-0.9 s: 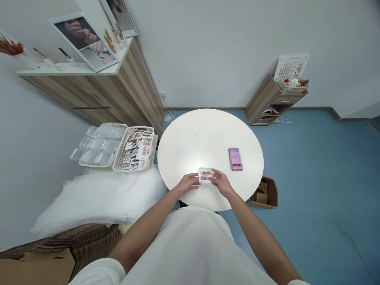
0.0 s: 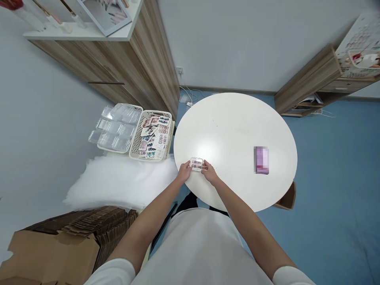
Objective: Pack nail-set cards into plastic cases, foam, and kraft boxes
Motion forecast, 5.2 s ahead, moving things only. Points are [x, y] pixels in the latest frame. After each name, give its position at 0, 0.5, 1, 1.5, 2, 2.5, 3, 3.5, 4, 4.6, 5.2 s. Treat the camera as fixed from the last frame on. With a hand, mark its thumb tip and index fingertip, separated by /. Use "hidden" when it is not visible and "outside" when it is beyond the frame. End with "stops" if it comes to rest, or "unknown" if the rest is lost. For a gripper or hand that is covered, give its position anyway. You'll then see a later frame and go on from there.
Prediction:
white foam sheet: hidden hidden hidden [112, 185] [113, 187] [112, 186] [168, 176] [227, 162] [217, 168] [219, 168] [244, 138]
left hand: [190, 168]/[191, 162] [185, 162]/[188, 160] [185, 165]/[185, 159] [151, 186]/[146, 177] [135, 189]/[139, 182] [132, 197]/[119, 194] [149, 175]/[130, 170] [232, 151]/[222, 130] [219, 173]/[214, 166] [213, 170]/[205, 162] [233, 136]/[222, 116]
right hand: [202, 172]/[204, 160] [197, 167]/[198, 155] [200, 167]/[202, 155] [160, 181]/[151, 175] [143, 177]/[143, 179] [151, 175]/[143, 177] [195, 181]/[188, 180] [243, 200]/[232, 190] [226, 194]/[225, 184] [239, 176]/[237, 176] [277, 147]/[275, 137]

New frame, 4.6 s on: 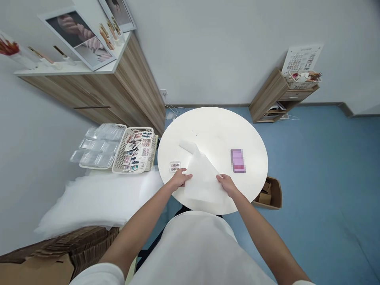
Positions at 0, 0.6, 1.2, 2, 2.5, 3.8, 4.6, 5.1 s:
clear plastic case with nail-set card: [175, 167] [175, 167] [175, 167] [175, 167] [176, 167] [209, 184] stops
white foam sheet: [201, 173] [216, 142] [209, 165] stops
left hand: [193, 174]/[187, 168] [201, 140]/[192, 125] [196, 175]/[191, 167] [188, 178]/[186, 171] [171, 171]/[173, 168] [201, 192]/[202, 183] [207, 204]/[209, 188] [204, 186]/[206, 182]
right hand: [217, 176]/[216, 177] [234, 144]/[234, 136] [223, 178]/[221, 177] [205, 179]/[205, 173] [180, 174]/[181, 166] [215, 196]/[213, 188] [213, 194]/[212, 195] [215, 183]/[213, 183]

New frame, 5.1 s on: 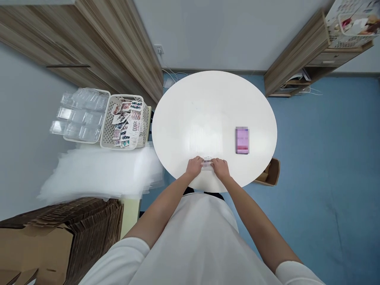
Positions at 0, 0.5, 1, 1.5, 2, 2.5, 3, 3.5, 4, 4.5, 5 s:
white foam sheet: [207, 141] [206, 140] [205, 141] [206, 142] [206, 142] [210, 143] [211, 145] [205, 153] [204, 148] [205, 149] [202, 159]
left hand: [201, 166]/[203, 162] [201, 165]/[205, 159] [201, 168]/[203, 163] [199, 174]/[203, 166] [199, 168]/[203, 166] [202, 159]/[201, 154] [199, 168]/[206, 160] [199, 175]/[203, 166] [199, 159]/[197, 155] [200, 166]/[204, 157] [197, 176]/[201, 170]
right hand: [213, 163]/[211, 163] [207, 174]/[203, 166] [209, 172]/[204, 171] [209, 169]/[205, 169] [211, 168]/[208, 163] [214, 161]/[213, 159] [211, 170]/[210, 164] [209, 178]/[208, 170] [209, 156]/[210, 155] [206, 169]/[205, 158] [206, 177]/[204, 170]

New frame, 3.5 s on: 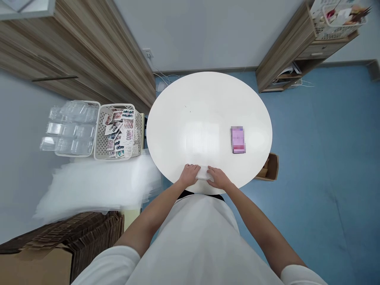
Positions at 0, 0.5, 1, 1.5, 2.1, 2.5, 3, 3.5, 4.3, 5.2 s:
white foam sheet: [203, 154] [201, 150] [201, 151] [199, 161] [200, 155] [200, 157] [200, 158] [195, 156] [196, 156] [201, 156]
left hand: [198, 178]/[201, 169] [196, 162]/[194, 158] [198, 169]/[202, 159] [196, 179]/[200, 173] [196, 162]/[199, 158] [199, 173]/[201, 161] [201, 176]/[203, 163] [200, 175]/[201, 165] [193, 165]/[190, 163] [198, 178]/[202, 164]
right hand: [208, 180]/[207, 173] [207, 158]/[208, 157] [204, 171]/[202, 160] [205, 180]/[203, 172] [205, 160]/[204, 157] [204, 174]/[203, 164] [212, 165]/[220, 162] [203, 165]/[203, 161] [203, 171]/[201, 160] [205, 161]/[206, 161]

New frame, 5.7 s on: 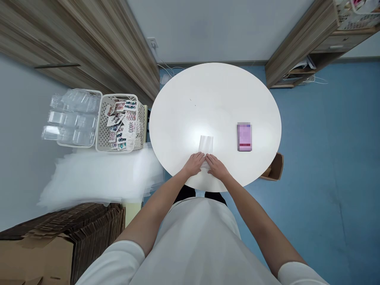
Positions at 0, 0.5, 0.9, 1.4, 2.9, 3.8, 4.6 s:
white foam sheet: [205, 152] [204, 168] [204, 164] [206, 160] [182, 146] [175, 142] [174, 143]
left hand: [200, 170]/[207, 159] [198, 175]/[205, 170] [198, 172]/[203, 166] [201, 162]/[202, 160] [176, 154]/[176, 145] [166, 149]/[166, 142] [93, 233]/[85, 226]
right hand: [207, 170]/[203, 158] [209, 181]/[203, 169] [210, 173]/[206, 167] [210, 162]/[210, 158] [189, 154]/[189, 144] [182, 151]/[184, 140] [118, 202]/[116, 195]

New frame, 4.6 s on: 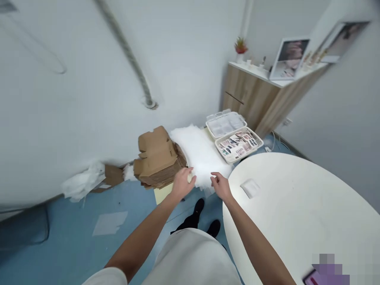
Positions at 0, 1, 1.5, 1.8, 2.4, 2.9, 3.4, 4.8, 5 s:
flat kraft box blank: [156, 153] [158, 154] [162, 152] [164, 155] [236, 202] [267, 234] [264, 227] stops
left hand: [196, 177]/[195, 168] [140, 171]/[136, 159] [140, 164]/[137, 156] [133, 156]/[138, 148] [220, 193]/[225, 174] [264, 217]/[261, 218] [251, 228]/[257, 213] [244, 223]/[254, 201] [244, 218]/[247, 197]
right hand: [212, 178]/[211, 173] [169, 153]/[169, 147] [174, 154]/[176, 149] [179, 160]/[183, 153] [263, 245]/[271, 234] outside/[299, 282] [281, 271]/[284, 265] [254, 241]/[272, 226] [255, 243]/[270, 228]

